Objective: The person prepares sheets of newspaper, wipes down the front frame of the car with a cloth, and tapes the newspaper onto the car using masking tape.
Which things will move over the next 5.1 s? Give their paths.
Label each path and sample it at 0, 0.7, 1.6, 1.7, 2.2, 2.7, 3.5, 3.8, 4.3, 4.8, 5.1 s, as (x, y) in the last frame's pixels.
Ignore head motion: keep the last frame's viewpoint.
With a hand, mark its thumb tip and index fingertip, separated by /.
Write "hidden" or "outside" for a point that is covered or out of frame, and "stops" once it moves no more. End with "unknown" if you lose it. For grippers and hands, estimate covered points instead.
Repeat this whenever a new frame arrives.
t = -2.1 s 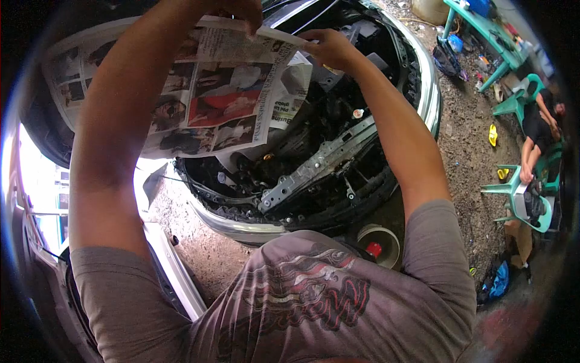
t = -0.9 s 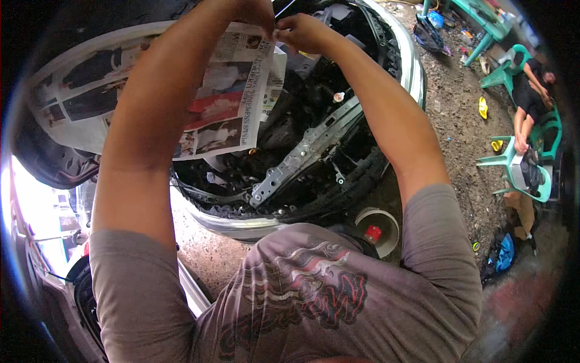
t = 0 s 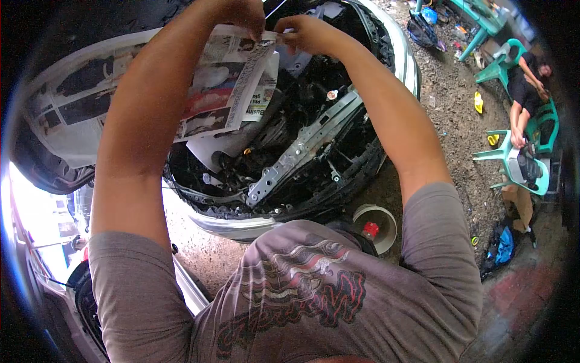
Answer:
newspaper sheet with red dress photo: (181, 93) (175, 93) (200, 124) (223, 136) (344, 225) (286, 231) (274, 251) (304, 235) (310, 219) (302, 216) (302, 216)
masking tape roll: hidden (328, 46) (380, 76) (397, 90) (317, 119) (449, 57) (406, 208) (386, 164) (376, 151) stops
left hand: (250, 43)/(255, 34) (223, 43)/(224, 36) (205, 98)/(205, 53) (182, 127)/(196, 78) (318, 226)/(329, 192) (236, 207)/(239, 199) (222, 255)/(225, 252) (244, 231)/(245, 229) (255, 219)/(253, 213) stops
right hand: (276, 39)/(274, 37) (331, 52)/(327, 43) (387, 104)/(387, 102) (406, 119)/(408, 118) (362, 206)/(351, 195) (507, 146)/(514, 105) (407, 205)/(407, 205) (384, 170)/(387, 166) (369, 161)/(374, 158) (366, 163)/(371, 159) (365, 165)/(370, 162)

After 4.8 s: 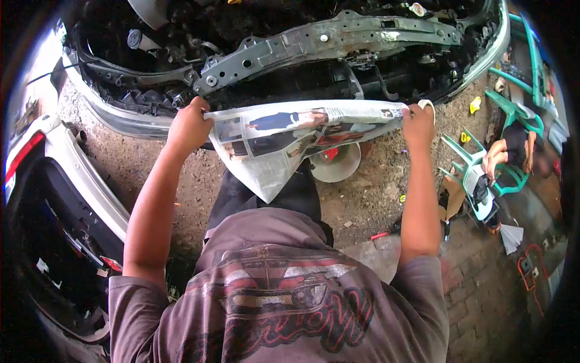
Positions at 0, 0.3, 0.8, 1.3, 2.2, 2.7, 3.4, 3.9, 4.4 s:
newspaper sheet with red dress photo: (295, 138) (293, 137) (297, 138) (299, 137) (287, 139) (285, 141) (276, 128) (274, 126) (273, 123)
masking tape roll: (426, 111) (425, 112) (425, 111) (423, 108) (379, 107) (376, 107) stops
left hand: (209, 120)/(204, 107) (205, 118)/(199, 103) (205, 120)/(200, 104) (205, 121)/(200, 103) (204, 120)/(200, 104) (247, 130)/(249, 102) (229, 131)/(224, 105) (204, 105)/(213, 95) (212, 93)/(215, 92)
right hand: (405, 110)/(411, 108) (402, 110)/(407, 110) (400, 107)/(406, 107) (400, 107)/(406, 102) (361, 120)/(357, 100) stops

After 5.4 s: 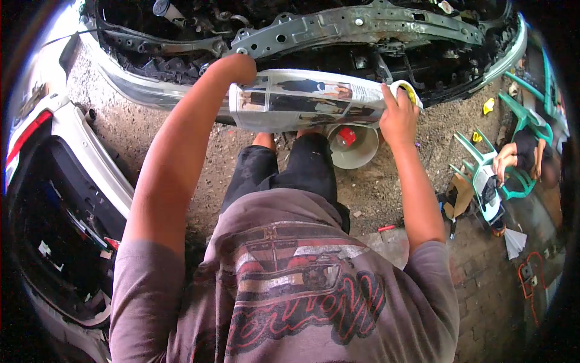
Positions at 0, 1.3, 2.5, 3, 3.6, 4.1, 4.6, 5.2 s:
newspaper sheet with red dress photo: (306, 102) (325, 107) (341, 98) (338, 98) (336, 103) (346, 100) (357, 98) (362, 97)
masking tape roll: (403, 94) (437, 96) (434, 100) (439, 92) (418, 100) (472, 125) (440, 113) (441, 110)
left hand: (242, 81)/(238, 79) (243, 112)/(244, 81) (365, 79)/(348, 76) (367, 79)/(348, 77) (366, 81)/(348, 74) (407, 113)/(417, 100) (412, 119)/(427, 104) (413, 125)/(429, 103)
right hand: (389, 108)/(384, 85) (421, 114)/(428, 84) (420, 109)/(424, 90) (422, 99)/(426, 83) (402, 106)/(403, 90) (451, 124)/(463, 114) (431, 107)/(430, 109) (432, 102)/(429, 106)

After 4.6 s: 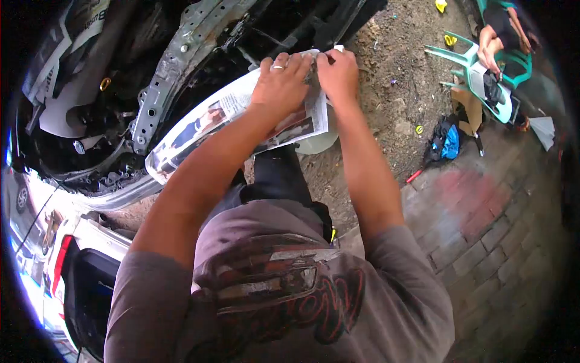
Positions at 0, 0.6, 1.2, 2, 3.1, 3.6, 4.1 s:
newspaper sheet with red dress photo: (231, 111) (234, 107) (215, 124) (221, 124) (164, 200) stops
masking tape roll: (338, 50) (340, 45) (344, 61) (348, 80) (131, 224) (112, 242) (167, 222)
left hand: (303, 84)/(308, 55) (311, 88)/(311, 53) (280, 107)/(259, 69) (174, 154)/(154, 141) (131, 241)/(115, 203) (115, 249)/(101, 236) unknown
right hand: (319, 54)/(324, 55) (318, 46)/(324, 51) (315, 48)/(330, 56) (316, 44)/(335, 53) (148, 240)/(128, 217) (123, 250)/(98, 228) (168, 233)/(166, 205)

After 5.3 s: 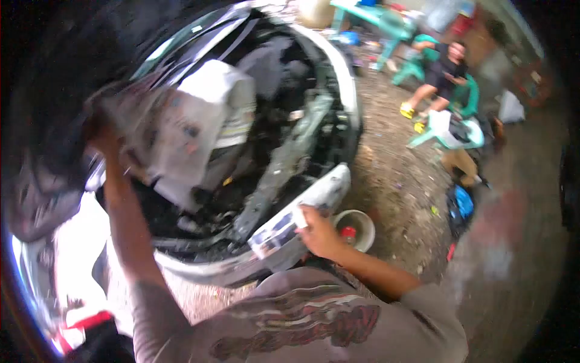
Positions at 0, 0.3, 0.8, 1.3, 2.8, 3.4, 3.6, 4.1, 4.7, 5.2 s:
masking tape roll: (300, 217) (304, 217) (307, 219) (176, 125) hidden hidden hidden hidden hidden hidden
newspaper sheet with horoscope page: (177, 141) (166, 131) (164, 147) (165, 163) (268, 80) (293, 76) (258, 114) (232, 224) (156, 346) (136, 339)
newspaper sheet with large dark photo: (131, 113) (122, 94) (131, 110) (137, 135) (151, 156) (83, 296) stops
left hand: (99, 112)/(94, 112) (97, 93)/(90, 94) (118, 98)/(115, 91) (129, 119)/(127, 104) (227, 151)/(203, 117) (196, 116)/(197, 104) (165, 145)/(168, 139) (149, 235)/(122, 171) (118, 316)/(95, 291) (99, 325)/(94, 307)
right hand: (301, 228)/(301, 207) (306, 226)/(305, 206) (309, 228)/(304, 211) (173, 149)/(180, 120) (322, 17)/(312, 21) (392, 30)/(382, 37) (375, 60)/(373, 66) (244, 124)/(248, 124) (130, 343)/(111, 311) (132, 318)/(127, 309)

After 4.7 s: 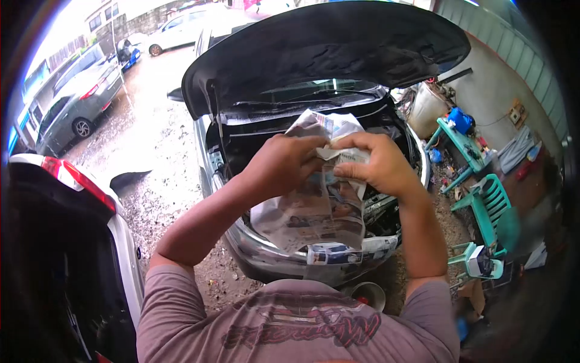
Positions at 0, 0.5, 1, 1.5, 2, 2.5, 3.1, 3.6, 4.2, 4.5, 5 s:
masking tape roll: hidden hidden (329, 129) (360, 154) (357, 167) (356, 172) (347, 195) (348, 187) (344, 193) (343, 192) (346, 189)
newspaper sheet with horoscope page: (313, 201) (287, 191) (312, 189) (317, 199) (327, 227) (322, 242) (310, 240) (308, 237) (319, 242) (324, 243) (329, 234)
left hand: (316, 164)/(322, 141) (276, 157)/(277, 149) (290, 133)/(283, 131) (291, 152)/(299, 147) (340, 182)/(338, 167) (335, 183)/(332, 171) (319, 188)/(313, 181) (312, 188)/(307, 174) (319, 189)/(316, 183) (325, 186)/(320, 184) (317, 181)/(317, 184)
right hand: (338, 171)/(337, 153) (322, 173)/(318, 168) (339, 151)/(331, 138) (359, 175)/(367, 142) (345, 190)/(360, 163) (341, 194)/(358, 166) (349, 195)/(348, 177) (355, 193)/(347, 180) (341, 196)/(340, 183) (340, 195)/(339, 181) (342, 191)/(344, 169)

